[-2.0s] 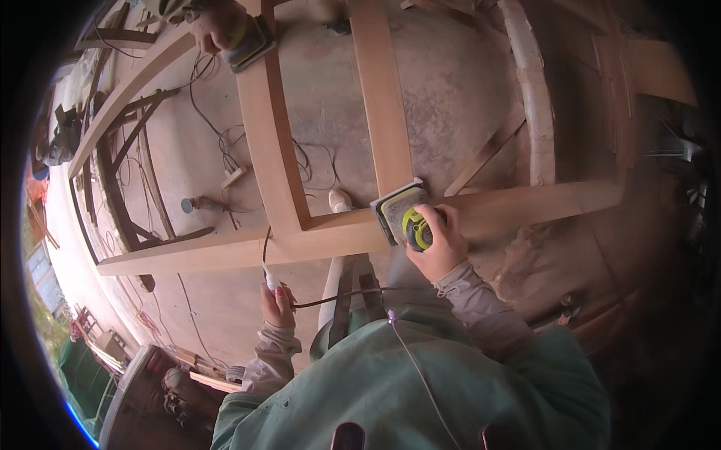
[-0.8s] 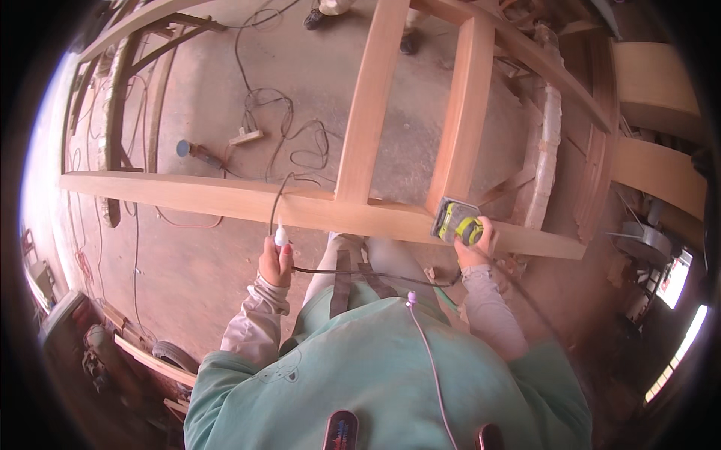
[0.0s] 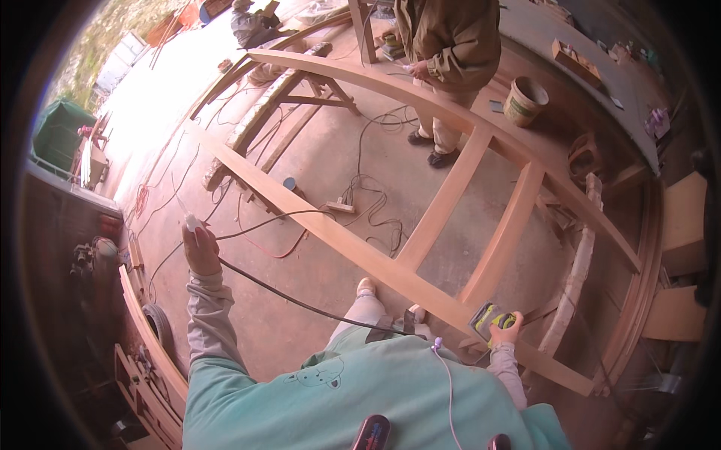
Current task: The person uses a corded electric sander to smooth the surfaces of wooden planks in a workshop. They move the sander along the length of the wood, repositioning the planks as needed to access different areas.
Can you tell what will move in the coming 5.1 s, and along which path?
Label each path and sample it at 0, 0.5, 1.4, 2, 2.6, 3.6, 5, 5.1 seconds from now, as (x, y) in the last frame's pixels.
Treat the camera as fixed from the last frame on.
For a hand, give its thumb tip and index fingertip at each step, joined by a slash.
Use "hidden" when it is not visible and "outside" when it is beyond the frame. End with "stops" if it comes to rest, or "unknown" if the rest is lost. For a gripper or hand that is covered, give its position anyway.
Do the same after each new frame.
green and grey corded electric sander: (493, 322) (471, 330) (430, 282) (432, 272) (450, 291) (462, 299) stops
small white glue bottle: (191, 223) (190, 229) (186, 205) (206, 209) (216, 214) (225, 220) (228, 228) (228, 228)
left hand: (197, 225)/(206, 224) (191, 233)/(199, 234) (188, 206)/(196, 210) (207, 210)/(212, 217) (218, 214)/(220, 221) (226, 217)/(229, 228) (228, 226)/(233, 236) (228, 227)/(233, 236)
right hand: (493, 324)/(514, 310) (471, 332)/(495, 320) (427, 289)/(450, 275) (432, 282)/(454, 263) (447, 297)/(474, 283) (460, 305)/(489, 290) stops

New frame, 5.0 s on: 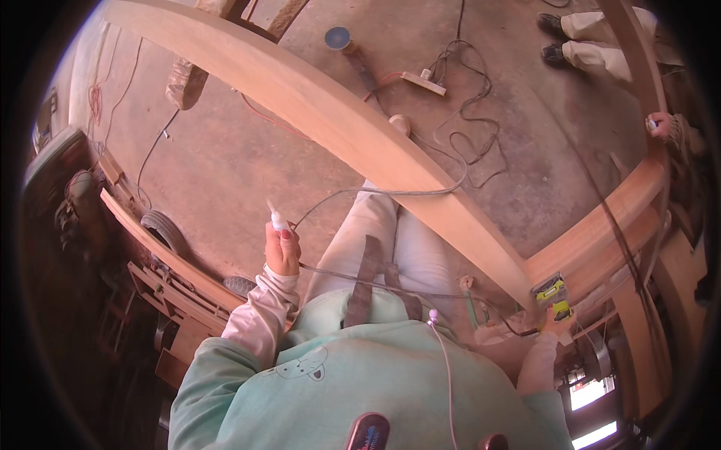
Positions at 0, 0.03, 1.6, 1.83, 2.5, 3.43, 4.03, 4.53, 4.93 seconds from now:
green and grey corded electric sander: (553, 298) (552, 297) (335, 310) (318, 319) hidden (277, 267) (201, 159) (192, 32) (194, 33)
small white glue bottle: (278, 222) (278, 221) (65, 134) (102, 140) (119, 248) (55, 141) (57, 129) hidden hidden
left hand: (284, 230)/(291, 226) (284, 231)/(290, 227) (69, 148)/(85, 105) (109, 152)/(122, 122) (121, 259)/(127, 243) (56, 145)/(62, 136) (57, 132)/(65, 124) unknown
right hand: (551, 308)/(574, 308) (551, 308)/(574, 308) (334, 315)/(349, 324) (314, 324)/(332, 334) (262, 303)/(276, 313) (271, 276)/(303, 285) (203, 179)/(215, 153) (194, 60)/(199, 10) (190, 64)/(193, 18)

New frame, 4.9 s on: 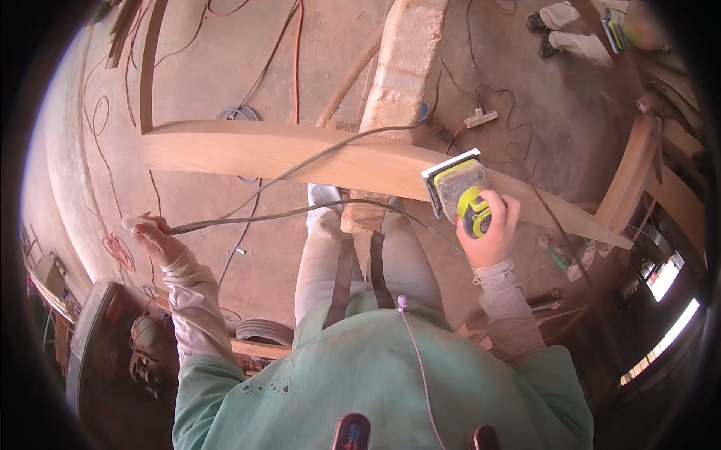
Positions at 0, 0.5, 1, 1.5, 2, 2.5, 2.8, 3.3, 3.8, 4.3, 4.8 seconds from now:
green and grey corded electric sander: (460, 193) (471, 202) (476, 203) (466, 201) (469, 192) (503, 118) (283, 32) (275, 55) (231, 103) (203, 102) (182, 103)
small white glue bottle: (134, 224) (153, 162) (157, 168) (157, 169) (154, 167) (227, 297) (188, 262) (118, 164) stops
left hand: (137, 226)/(152, 216) (152, 163)/(171, 161) (158, 168)/(176, 166) (158, 170)/(173, 167) (157, 169)/(171, 166) (230, 303)/(240, 295) (188, 265)/(198, 251) (115, 160)/(132, 154) (117, 165)/(135, 158) stops
right hand: (464, 219)/(485, 190) (474, 234)/(496, 206) (479, 234)/(501, 210) (467, 232)/(490, 206) (463, 223)/(488, 191) (519, 140)/(557, 95) (294, 20)/outside (276, 36)/(281, 25) (230, 85)/(225, 73) (197, 87)/(201, 78) (176, 90)/(182, 78)

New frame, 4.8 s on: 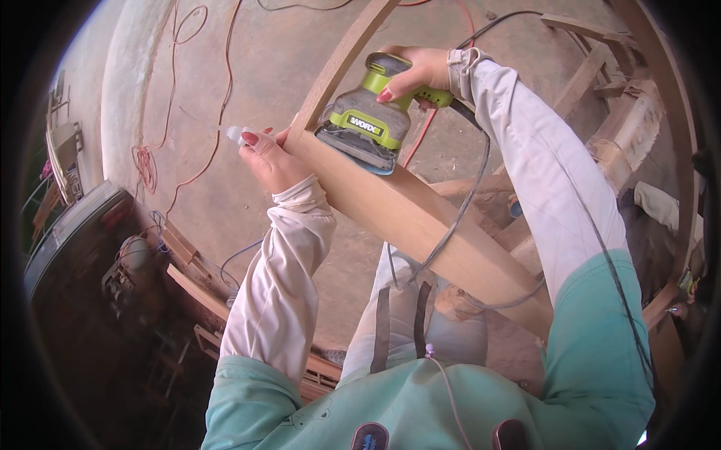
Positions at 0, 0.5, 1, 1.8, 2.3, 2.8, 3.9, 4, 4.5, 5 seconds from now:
green and grey corded electric sander: (372, 112) (374, 116) (395, 133) (456, 178) (422, 148) (385, 116) (495, 215) (486, 206) (483, 196) (446, 174)
left hand: (244, 136)/(264, 134) (242, 137)/(266, 133) (242, 134)/(265, 131) (243, 136)/(265, 133) (239, 138)/(265, 134) (245, 133)/(267, 132) (245, 128)/(263, 128) (247, 128)/(265, 128) (240, 127)/(263, 126) (240, 117)/(261, 121)
right hand: (386, 99)/(376, 74) (389, 102)/(383, 79) (414, 122)/(408, 99) (474, 167)/(454, 135) (440, 134)/(419, 106) (399, 103)/(383, 77) (510, 211)/(501, 174) (505, 199)/(494, 163) (504, 195)/(495, 161) (469, 167)/(459, 134)

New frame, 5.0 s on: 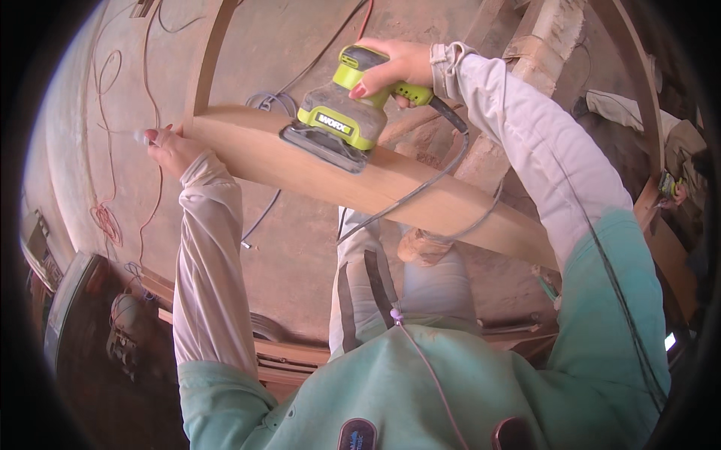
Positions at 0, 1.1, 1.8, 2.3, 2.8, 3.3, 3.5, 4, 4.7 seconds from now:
green and grey corded electric sander: (342, 109) (569, 301) (566, 320) (565, 285) (566, 270) (560, 269) (561, 268) (561, 272) (536, 255)
small white glue bottle: (144, 136) (189, 168) (347, 295) (349, 357) (323, 339) (387, 286) (394, 273) (359, 281) (370, 194)
left hand: (145, 129)/(169, 128) (197, 171)/(209, 151) (375, 314)/(351, 250) (364, 372)/(348, 329) (339, 351)/(325, 317) (396, 299)/(389, 266) (401, 292)/(393, 252) (375, 290)/(362, 258) (389, 197)/(371, 183)
right hand: (359, 92)/(349, 69) (549, 313)/(579, 300) (555, 324)/(575, 321) (555, 285)/(576, 279) (556, 271)/(578, 264) (546, 265)/(570, 255) (547, 261)/(571, 253) (547, 267)/(571, 255) (527, 262)/(550, 245)

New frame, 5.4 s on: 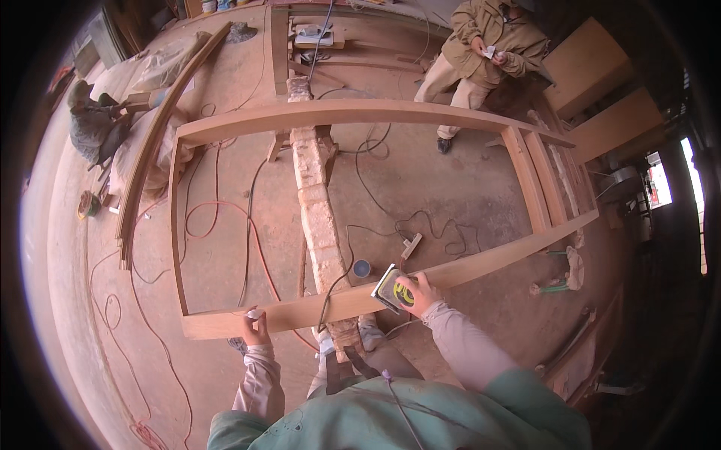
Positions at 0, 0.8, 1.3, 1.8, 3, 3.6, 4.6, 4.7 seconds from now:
small white glue bottle: (254, 315) (247, 347) (310, 352) (281, 356) (282, 350) (334, 331) (365, 327) (363, 332)
small metal scraper with wooden handle: hidden hidden hidden hidden hidden hidden (486, 239) (491, 274)
left hand: (263, 315)/(256, 309) (254, 347)/(246, 343) (323, 350)/(313, 343) (297, 357)/(286, 351) (296, 350)/(284, 343) (344, 331)/(330, 323) (374, 328)/(362, 318) (373, 331)/(363, 321)
right hand: (403, 304)/(398, 279) (390, 300)/(383, 278) (382, 244)/(389, 195) unknown

